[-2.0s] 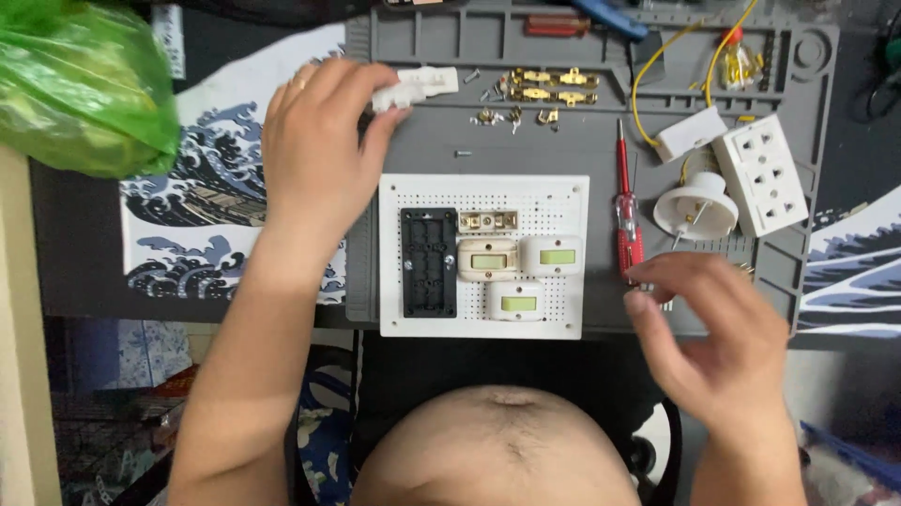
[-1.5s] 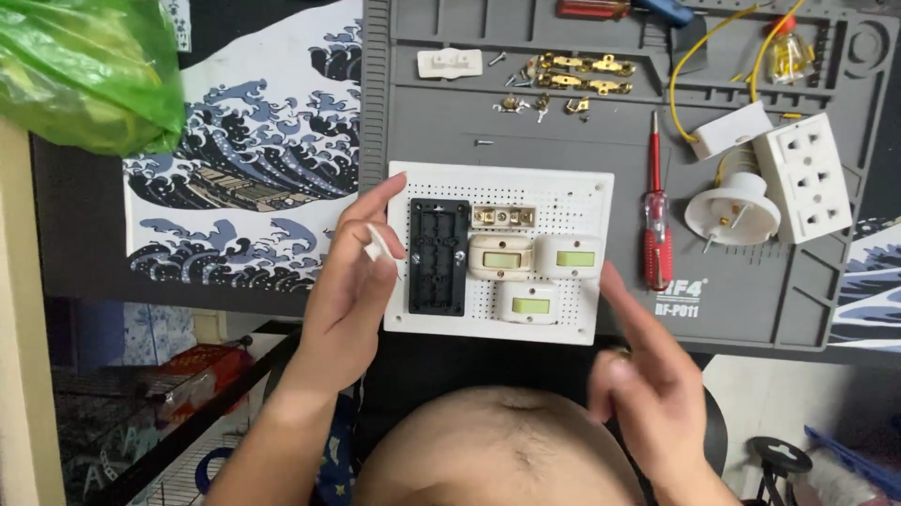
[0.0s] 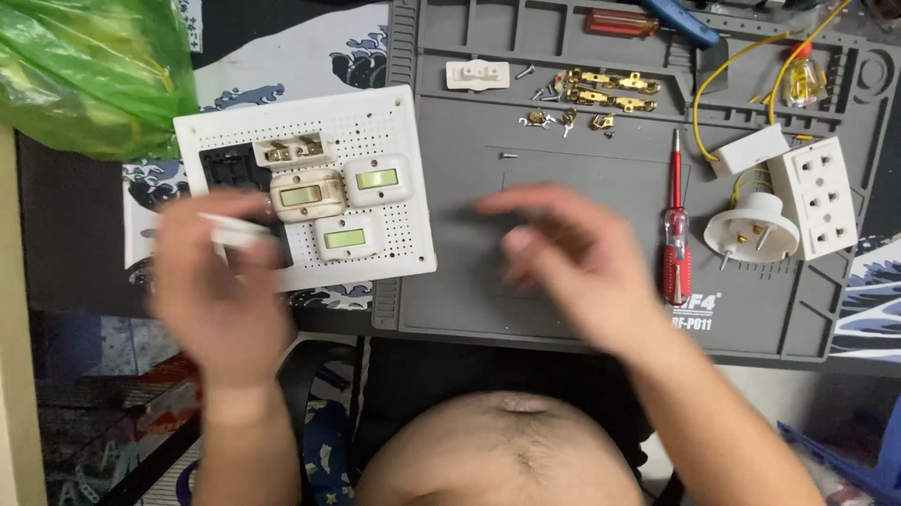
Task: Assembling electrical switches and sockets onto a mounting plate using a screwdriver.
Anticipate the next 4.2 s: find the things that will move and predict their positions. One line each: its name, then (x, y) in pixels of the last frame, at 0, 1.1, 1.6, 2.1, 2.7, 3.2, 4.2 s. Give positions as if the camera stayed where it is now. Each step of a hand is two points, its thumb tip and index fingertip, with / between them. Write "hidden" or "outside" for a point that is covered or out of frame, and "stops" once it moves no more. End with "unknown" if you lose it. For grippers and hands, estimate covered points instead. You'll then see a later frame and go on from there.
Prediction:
small white fuse cover: (237, 231) (530, 279) stops
small brass terminal: (536, 118) hidden (575, 236) (573, 241) (558, 299) (549, 311) (591, 289)
left hand: (261, 233)/(252, 227) (538, 287)/(548, 253) (536, 280)/(544, 257) (537, 279)/(539, 267) (554, 303)/(545, 276) (546, 310)/(540, 306) (557, 130)/(551, 128)
right hand: (509, 237)/(486, 209) (545, 125)/(551, 120) (593, 239)/(576, 225) (589, 248)/(576, 236) (565, 302)/(563, 287) (565, 313)/(550, 293) (590, 291)/(583, 277)

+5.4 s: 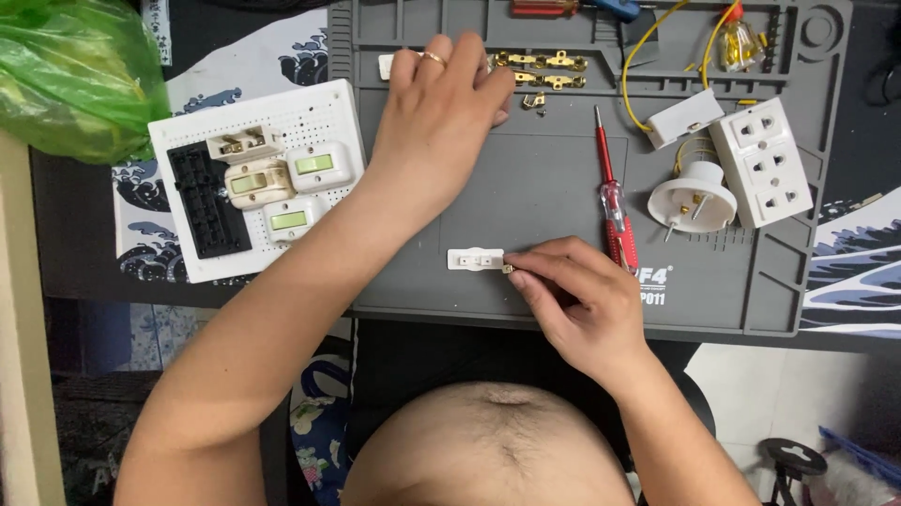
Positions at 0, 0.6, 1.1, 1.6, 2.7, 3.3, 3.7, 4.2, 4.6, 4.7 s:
left hand: (485, 102)/(487, 105) (445, 202)/(450, 211) (448, 260)/(457, 252) (474, 251)/(474, 259) (471, 250)/(475, 259) (473, 259)/(479, 260) (480, 254)/(478, 257) stops

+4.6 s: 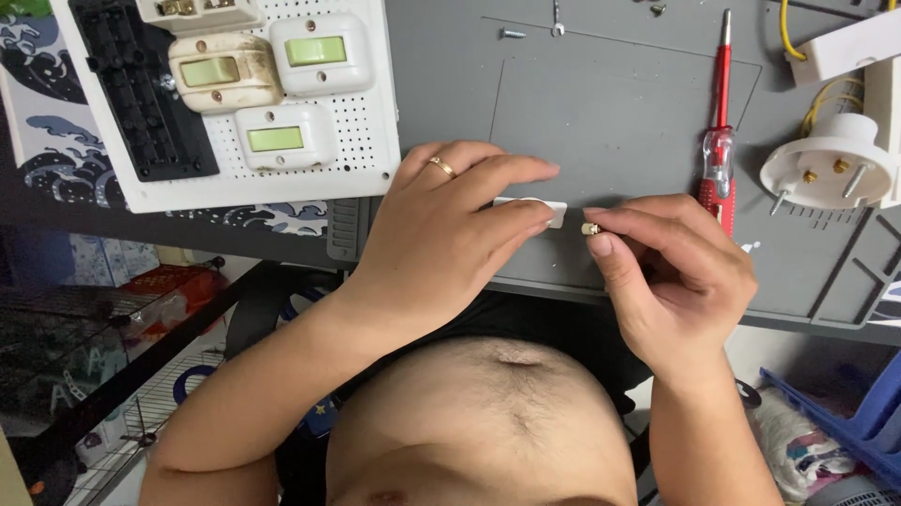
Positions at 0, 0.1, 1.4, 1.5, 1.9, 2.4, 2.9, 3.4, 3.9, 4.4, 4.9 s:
small brass terminal: (590, 228) (592, 227) (609, 227) (621, 227) (604, 232) (557, 227) (552, 222) (572, 224) (607, 258) (597, 287) (589, 273)
red tester screwdriver: (719, 134) (719, 134) (719, 134) (719, 134) (691, 150) stops
left hand: (546, 217)/(542, 218) (547, 219)/(540, 221) (524, 228)/(505, 200) (514, 227)/(497, 209) (509, 221)/(483, 234) (518, 220)/(494, 220) (509, 197)/(514, 211) (527, 221)/(525, 232) (565, 265)/(562, 260) (587, 292)/(586, 287) (583, 257)/(572, 256)
right hand: (594, 230)/(596, 219) (596, 227)/(598, 217) (612, 228)/(615, 213) (625, 227)/(625, 212) (603, 228)/(608, 216) (559, 230)/(568, 217) (554, 219)/(563, 217) (580, 230)/(581, 220) (608, 262)/(612, 253) (589, 297)/(605, 288) (583, 273)/(610, 263)

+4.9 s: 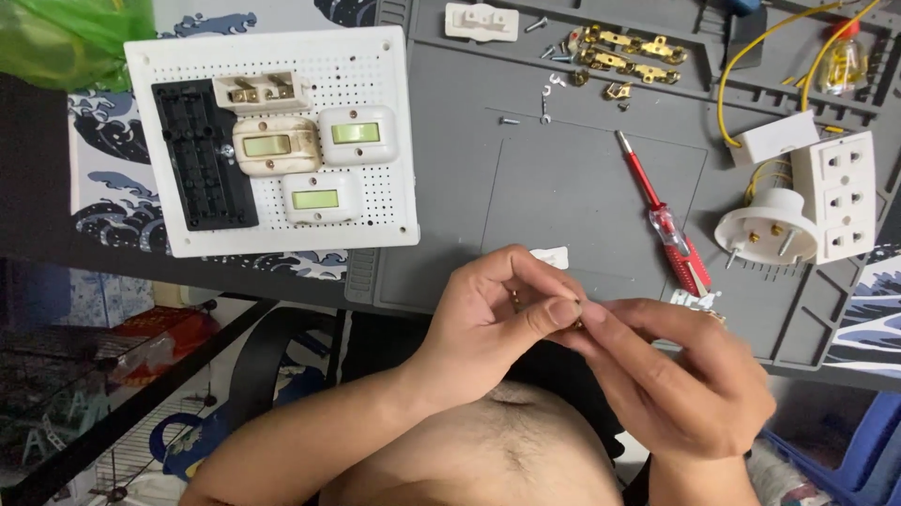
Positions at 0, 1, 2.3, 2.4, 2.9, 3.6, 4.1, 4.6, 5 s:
small brass terminal: (579, 322) (585, 306) (574, 280) (575, 280) (569, 278) stops
left hand: (573, 308)/(564, 307) (514, 293)/(525, 281) (544, 261)/(543, 270) (543, 263)/(546, 269) (526, 256)/(547, 267) (520, 256)/(552, 263) (532, 265)/(547, 258) (533, 253)/(545, 248) (534, 259)/(541, 260)
right hand: (573, 322)/(595, 314) (587, 302)/(602, 298) (576, 280)/(585, 273) (576, 279)/(586, 273) (569, 277)/(579, 271) stops

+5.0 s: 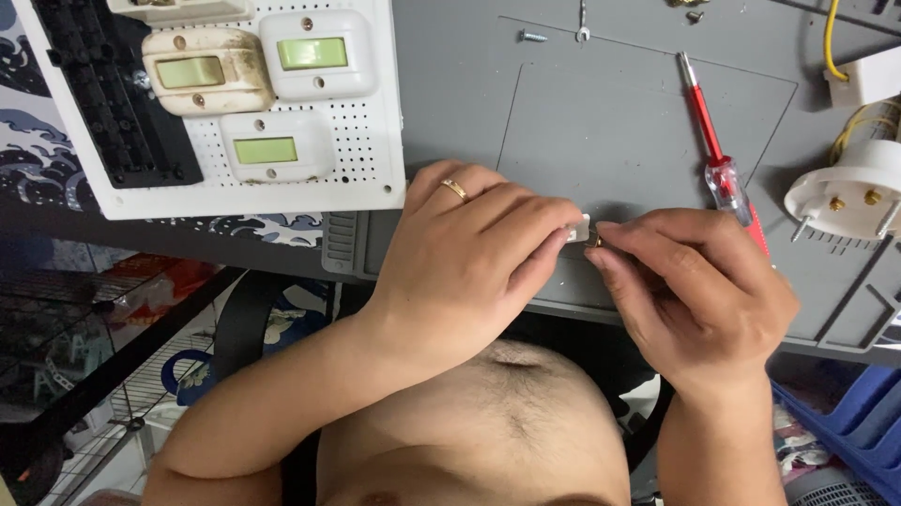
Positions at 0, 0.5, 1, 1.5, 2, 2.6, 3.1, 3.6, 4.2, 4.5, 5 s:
small white fuse cover: (572, 229) (570, 231) (580, 239) (567, 238) (571, 240) (552, 233) (569, 239) (590, 247) (554, 236) (547, 233) (547, 232)
small brass terminal: (597, 240) (600, 240) (605, 242) (619, 247) (617, 249) (613, 248) (616, 250) (634, 248) (582, 256) (568, 244) (570, 242)
left hand: (557, 221)/(566, 223) (552, 227)/(568, 233) (553, 241)/(579, 234) (539, 235)/(557, 242) (550, 232)/(561, 243) (567, 229)/(565, 225) (547, 212)/(542, 236) (565, 184)/(549, 235) (498, 228)/(506, 243) (493, 241)/(505, 242) (515, 240)/(532, 239)
right hand: (597, 239)/(613, 231) (599, 236)/(613, 230) (607, 245)/(620, 232) (618, 250)/(633, 237) (619, 252)/(632, 239) (609, 248)/(629, 238) (614, 248)/(633, 238) (631, 250)/(646, 238) (584, 252)/(594, 242) (572, 237)/(579, 232) (575, 236)/(580, 232)

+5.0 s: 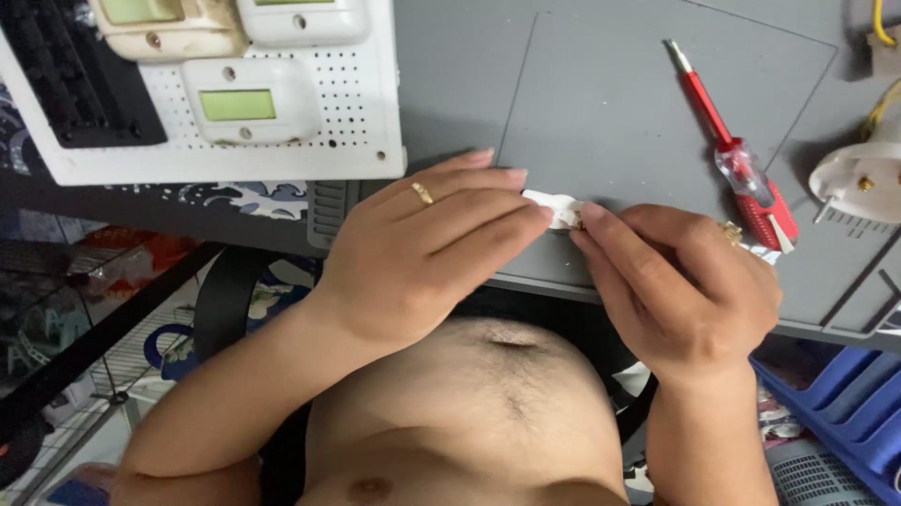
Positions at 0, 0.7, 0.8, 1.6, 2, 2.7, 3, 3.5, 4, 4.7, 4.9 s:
small white fuse cover: (556, 209) (560, 210) (572, 212) stops
left hand: (522, 218)/(540, 217) (536, 208)/(536, 231) (543, 216)/(544, 231) (557, 177)/(534, 216) (547, 182)/(525, 230) (569, 176)/(546, 223) (563, 171)/(543, 225) (576, 203)/(550, 221) (550, 181)/(534, 231) (546, 174)/(536, 219) (536, 174)/(542, 214)

